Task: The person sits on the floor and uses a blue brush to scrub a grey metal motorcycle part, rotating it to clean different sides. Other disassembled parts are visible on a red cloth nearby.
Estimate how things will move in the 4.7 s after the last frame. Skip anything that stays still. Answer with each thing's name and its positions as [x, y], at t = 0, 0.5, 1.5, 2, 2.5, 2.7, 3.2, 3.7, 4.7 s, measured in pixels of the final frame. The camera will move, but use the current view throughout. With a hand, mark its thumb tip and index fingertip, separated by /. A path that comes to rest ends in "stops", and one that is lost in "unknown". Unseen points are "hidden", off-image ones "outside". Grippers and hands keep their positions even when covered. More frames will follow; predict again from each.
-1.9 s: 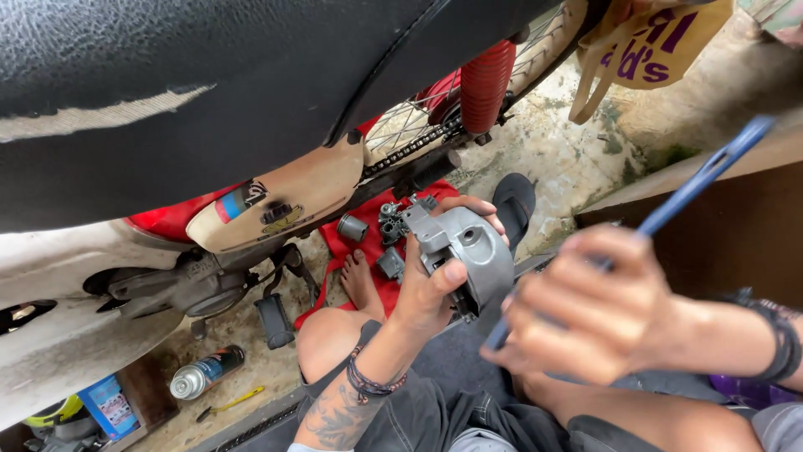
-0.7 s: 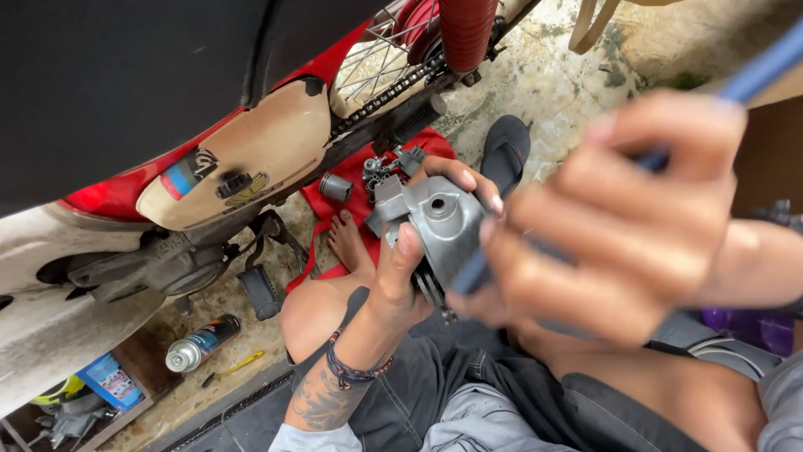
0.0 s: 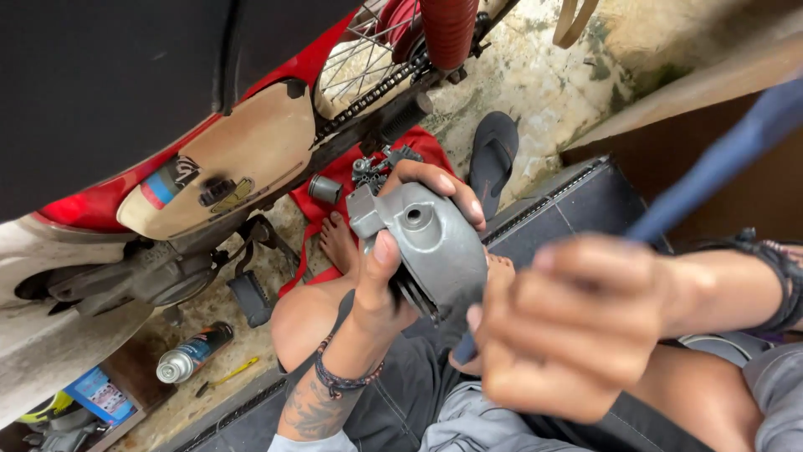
grey metal motorcycle part: [427, 249] [422, 255] [423, 246] [419, 244] [411, 251] [401, 244] [399, 253] [403, 244] [385, 261]
blue brush: [642, 230] [641, 216] [668, 192] [638, 235] [640, 241] [645, 180] [661, 189] [631, 204] [607, 188]
left hand: [389, 242]/[443, 197] [387, 250]/[442, 209] [371, 232]/[442, 200] [359, 227]/[435, 198] [344, 225]/[428, 204] [335, 215]/[418, 194] [335, 226]/[422, 210] [334, 208]/[419, 198] [326, 216]/[408, 216]
right hand: [466, 328]/[529, 349] [470, 320]/[537, 344] [482, 295]/[528, 308] [469, 335]/[522, 344] [486, 330]/[534, 355] [485, 282]/[535, 309] [508, 319]/[517, 269] [476, 302]/[511, 308] [465, 291]/[517, 315]

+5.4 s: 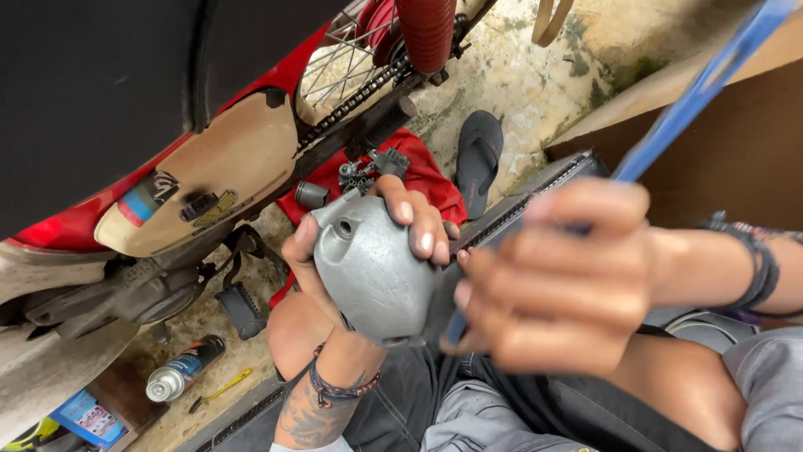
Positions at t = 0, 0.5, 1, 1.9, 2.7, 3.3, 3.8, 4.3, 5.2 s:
grey metal motorcycle part: [374, 270] [386, 262] [415, 255] [412, 255] [412, 261] [412, 261] [412, 267] [415, 266] [407, 262]
blue brush: [624, 176] [600, 232] [588, 231] [611, 233] [606, 229] [621, 227] [642, 165] [674, 139] [659, 142]
left hand: [312, 223]/[399, 228] [323, 229]/[412, 221] [386, 243]/[435, 209] [378, 277]/[420, 209] [382, 290]/[425, 222] [381, 286]/[425, 219] [389, 291]/[427, 226] [396, 294]/[432, 225] [381, 291]/[419, 221]
right hand: [462, 302]/[497, 308] [456, 347]/[498, 347] [441, 340]/[499, 349] [445, 359]/[477, 334] [460, 336]/[504, 345] [462, 334]/[498, 336] [468, 331]/[522, 314] [476, 329]/[507, 273] [476, 330]/[505, 280]

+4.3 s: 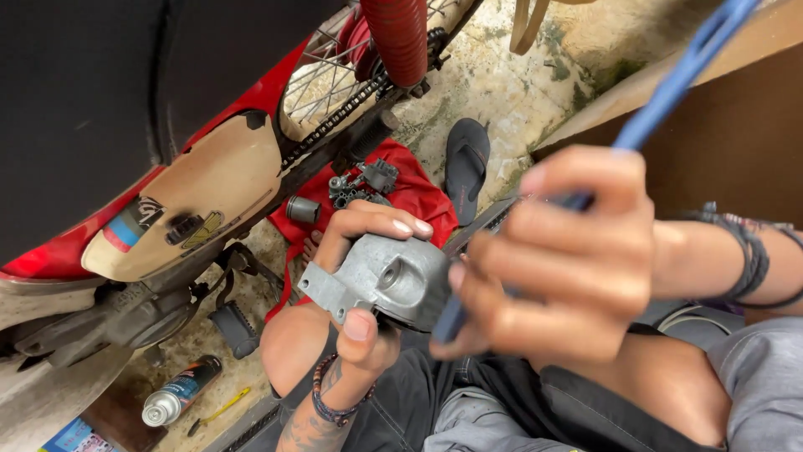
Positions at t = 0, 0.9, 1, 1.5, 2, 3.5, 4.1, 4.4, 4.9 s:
grey metal motorcycle part: [388, 280] [380, 277] [380, 275] [378, 279] [372, 273] [377, 269] [382, 271] [384, 271] [387, 266]
blue brush: [620, 148] [609, 151] [550, 240] [586, 177] [596, 148] [574, 161] [588, 153] [599, 135] [563, 215]
left hand: [366, 310]/[405, 239] [351, 308]/[392, 236] [346, 299]/[389, 234] [346, 307]/[391, 237] [337, 294]/[387, 234] [329, 289]/[379, 229] [356, 285]/[392, 230] [360, 286]/[395, 232] [356, 278]/[394, 228]
right hand: [445, 340]/[476, 283] [447, 340]/[476, 289] [431, 355]/[463, 347] [439, 346]/[472, 307] [444, 326]/[469, 263] [455, 334]/[496, 299] [471, 329]/[493, 294] [472, 306]/[501, 280] [455, 344]/[498, 342]

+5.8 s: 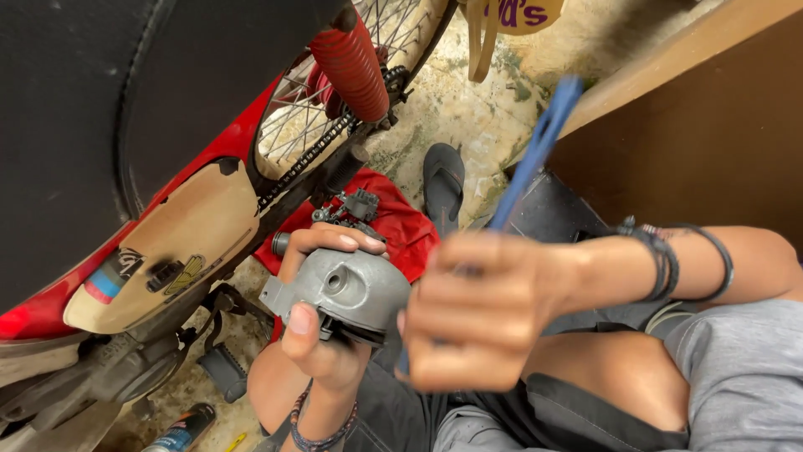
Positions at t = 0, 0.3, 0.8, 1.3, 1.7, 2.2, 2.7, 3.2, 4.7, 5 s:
grey metal motorcycle part: [344, 293] [345, 294] [350, 299] [378, 303] [411, 327] [399, 317] [413, 315] [414, 311] [415, 320] [409, 318]
blue brush: [497, 221] [502, 220] [487, 247] [516, 186] [502, 255] [471, 232] [475, 313] [476, 281] [482, 293] [492, 272]
left hand: [307, 308]/[350, 254] [310, 308]/[355, 255] [318, 307]/[366, 259] [355, 289]/[415, 268] [406, 305]/[460, 299] [379, 280]/[440, 289] [381, 268]/[447, 270] [388, 272]/[449, 272] [394, 289]/[448, 286] [384, 285]/[442, 281]
right hand: [392, 338]/[445, 341] [390, 343]/[442, 336] [396, 359]/[445, 361] [410, 349]/[447, 322] [452, 380]/[467, 364] [426, 394]/[448, 380] [449, 405]/[449, 402] [438, 424]/[457, 399] [446, 436]/[460, 410] [443, 422]/[458, 392]

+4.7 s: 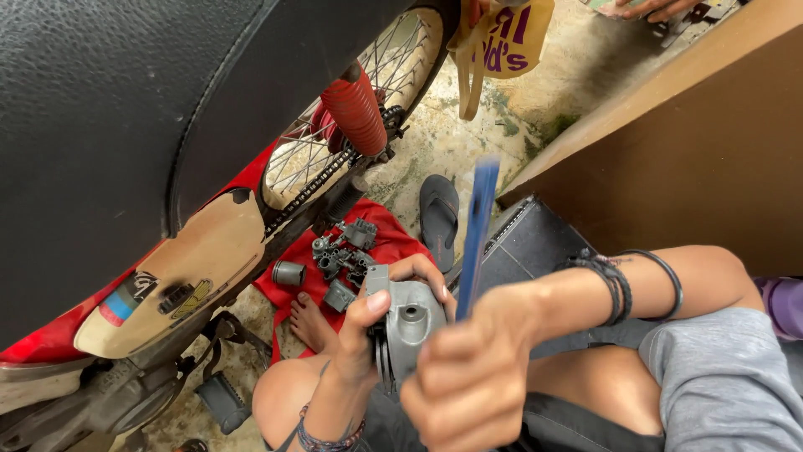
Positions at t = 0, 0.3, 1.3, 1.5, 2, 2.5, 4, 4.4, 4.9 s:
grey metal motorcycle part: [408, 328] [403, 325] [375, 333] [361, 329] [357, 320] [355, 294] [370, 295] [358, 291] [365, 288]
blue brush: [467, 299] [475, 279] [479, 309] [467, 285] [462, 235] [457, 272] [487, 260] [458, 189] [482, 241]
left hand: [388, 298]/[439, 297] [379, 293]/[433, 292] [327, 292]/[402, 299] [304, 279]/[382, 300] [313, 263]/[373, 268] [295, 239]/[353, 222] [319, 254]/[387, 223] [311, 250]/[370, 218] [318, 250]/[372, 221]
right hand: [436, 428]/[449, 409] [433, 415]/[447, 391] [435, 438]/[451, 399] [420, 438]/[433, 390] [408, 402]/[411, 350] [405, 398]/[421, 366] [397, 403]/[426, 372] [397, 349]/[397, 299] [405, 395]/[425, 355]

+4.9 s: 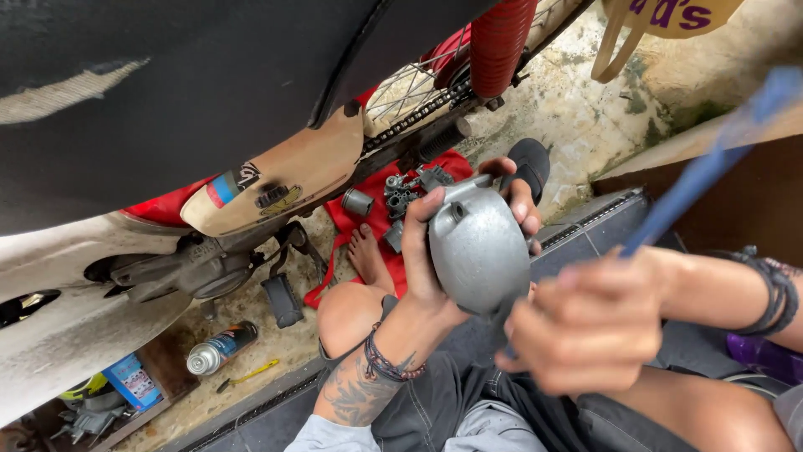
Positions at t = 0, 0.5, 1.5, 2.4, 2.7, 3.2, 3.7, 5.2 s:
grey metal motorcycle part: [478, 247] [485, 252] [499, 240] [525, 248] [529, 249] [516, 247] [533, 227] [504, 248]
blue brush: [646, 234] [640, 253] [693, 197] [656, 244] [656, 261] [699, 166] [691, 171] [679, 160]
left hand: [441, 194]/[505, 177] [449, 199]/[516, 180] [462, 230]/[465, 199] [500, 240]/[511, 202] [513, 242]/[517, 202] [484, 188]/[497, 192] [536, 203]/[519, 178] [503, 247]/[519, 212]
right hand: [503, 369]/[529, 335] [492, 378]/[522, 351] [545, 309]/[560, 260] [520, 360]/[546, 341] [517, 356]/[542, 337] [534, 303]/[550, 275] [534, 301]/[566, 276] [543, 304]/[574, 239]

